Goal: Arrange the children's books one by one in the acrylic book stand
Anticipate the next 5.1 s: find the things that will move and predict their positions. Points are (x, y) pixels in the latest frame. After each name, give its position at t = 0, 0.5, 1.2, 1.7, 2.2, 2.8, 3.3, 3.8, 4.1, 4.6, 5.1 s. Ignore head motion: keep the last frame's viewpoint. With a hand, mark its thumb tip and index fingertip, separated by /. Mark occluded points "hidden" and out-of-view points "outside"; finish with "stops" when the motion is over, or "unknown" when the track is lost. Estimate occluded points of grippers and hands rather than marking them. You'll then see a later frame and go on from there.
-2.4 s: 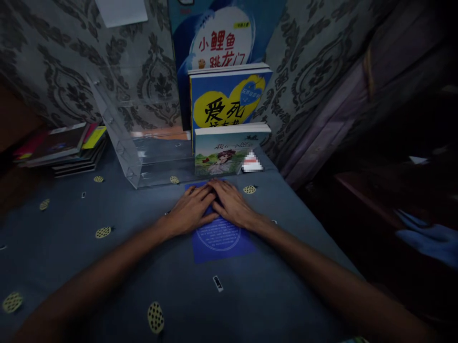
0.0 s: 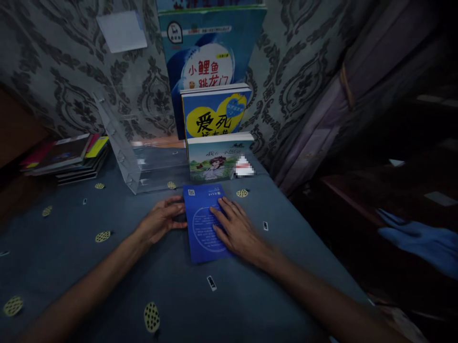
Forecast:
blue booklet with circle design: (206, 222) (213, 221) (222, 197) (225, 201) (213, 152) (216, 161) stops
left hand: (185, 205)/(183, 199) (201, 217)/(202, 212) (200, 197)/(207, 192) (194, 205)/(202, 200) (192, 155)/(197, 146) (193, 163)/(196, 165) (192, 167)/(187, 170) stops
right hand: (213, 225)/(209, 209) (225, 215)/(227, 191) (244, 194)/(240, 194) (248, 203)/(239, 195) (242, 149)/(235, 153) (238, 155)/(234, 160) (235, 159)/(235, 160) (237, 159)/(232, 152) (237, 161)/(230, 155) (237, 162)/(230, 157) (239, 164)/(232, 162)

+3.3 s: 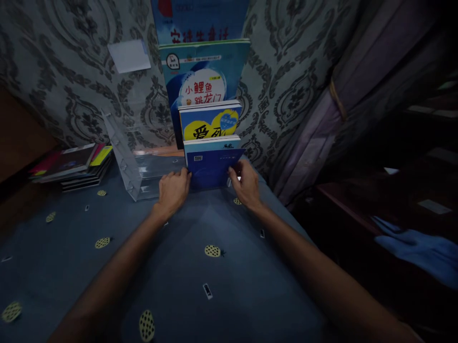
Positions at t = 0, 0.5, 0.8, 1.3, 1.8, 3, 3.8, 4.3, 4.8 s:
right hand: (230, 168)/(230, 168) (233, 167)/(228, 161) (233, 169)/(226, 163) (233, 170)/(226, 166) (235, 172)/(228, 170) (217, 186)/(225, 197) (215, 187)/(223, 198) stops

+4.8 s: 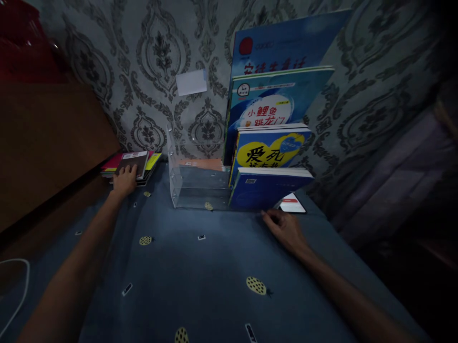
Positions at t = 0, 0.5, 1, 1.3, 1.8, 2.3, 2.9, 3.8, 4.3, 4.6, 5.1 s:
dark brown book with barcode label: (132, 165) (131, 167) (130, 173) (129, 175) (129, 185) (128, 190) (133, 201) (140, 212) (144, 218) (147, 223) (151, 239)
left hand: (134, 178)/(136, 166) (134, 180)/(135, 169) (137, 189)/(134, 177) (134, 194)/(134, 182) (135, 201)/(134, 189) (134, 207)/(133, 195) (134, 212)/(136, 203) unknown

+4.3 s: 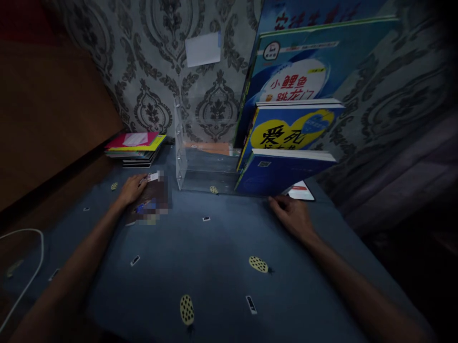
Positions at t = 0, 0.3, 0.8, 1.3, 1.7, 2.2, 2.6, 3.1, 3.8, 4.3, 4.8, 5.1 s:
dark brown book with barcode label: (149, 198) (152, 203) (156, 217) (165, 236) (186, 247) (230, 249) (238, 249) (238, 250) (218, 251) (219, 248) (217, 244) (217, 243)
left hand: (146, 180)/(147, 176) (148, 185)/(149, 180) (153, 195)/(155, 188) (166, 207)/(168, 198) (187, 215)/(190, 204) (229, 215)/(229, 204) (218, 209)/(225, 201) (216, 211)/(225, 206) (226, 212)/(226, 209) (254, 244)/(247, 226) (250, 242)/(246, 236) (251, 238)/(245, 237)
right hand: (267, 198)/(273, 210) (267, 198)/(272, 210) (268, 198)/(274, 210) (268, 198)/(273, 210) (269, 198)/(275, 210) (267, 204)/(269, 215) (258, 215)/(249, 212) (256, 215)/(248, 211) (268, 219)/(257, 217) (270, 218)/(259, 217) (270, 219)/(259, 218) (274, 217)/(262, 216)

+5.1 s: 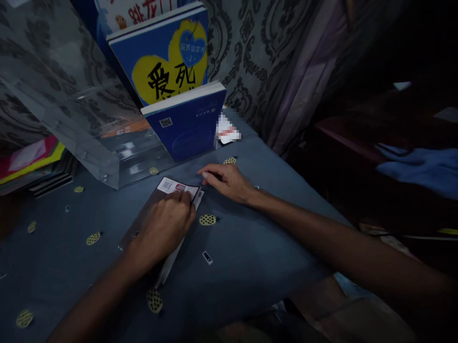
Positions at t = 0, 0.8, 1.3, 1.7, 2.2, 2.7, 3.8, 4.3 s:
dark brown book with barcode label: (160, 227) (161, 225) (162, 218) (167, 206) (168, 204) (167, 204) (163, 205) (161, 205)
left hand: (190, 204)/(189, 204) (195, 206)/(190, 201) (186, 193)/(182, 189) (174, 186)/(173, 181) (173, 185)/(172, 180) (181, 201)/(183, 189) (192, 227)/(191, 211) (194, 229)/(191, 214)
right hand: (202, 174)/(196, 177) (196, 190)/(196, 197) (192, 192)/(183, 192) (180, 180)/(171, 178) (178, 176)/(169, 172) (179, 177)/(171, 173) (188, 201)/(177, 200) (188, 218)/(172, 194)

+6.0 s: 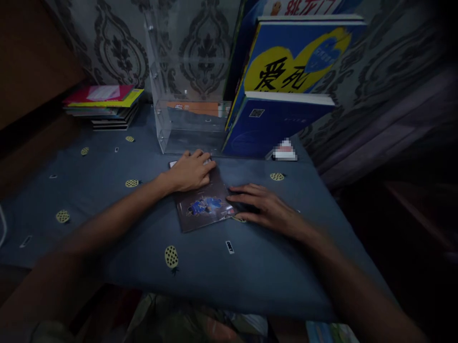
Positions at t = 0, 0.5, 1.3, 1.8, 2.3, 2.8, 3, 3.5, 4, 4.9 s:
dark brown book with barcode label: (203, 194) (197, 194) (200, 194) (200, 193) (204, 191) (202, 193) (199, 193) (190, 198) (192, 198) (193, 222)
left hand: (208, 174)/(213, 166) (217, 201)/(221, 187) (224, 215)/(221, 198) (224, 218)/(222, 197) (203, 227)/(224, 216) (205, 226)/(217, 214) (212, 227)/(218, 210) (216, 214)/(213, 199) (218, 212)/(213, 201) (184, 200)/(191, 186)
right hand: (234, 215)/(223, 199) (237, 211)/(226, 196) (236, 212)/(226, 197) (234, 214)/(225, 200) (227, 244)/(218, 229) (232, 181)/(223, 174) (232, 174)/(225, 169) (242, 190)/(232, 188) (243, 192)/(232, 189) (211, 284)/(201, 234)

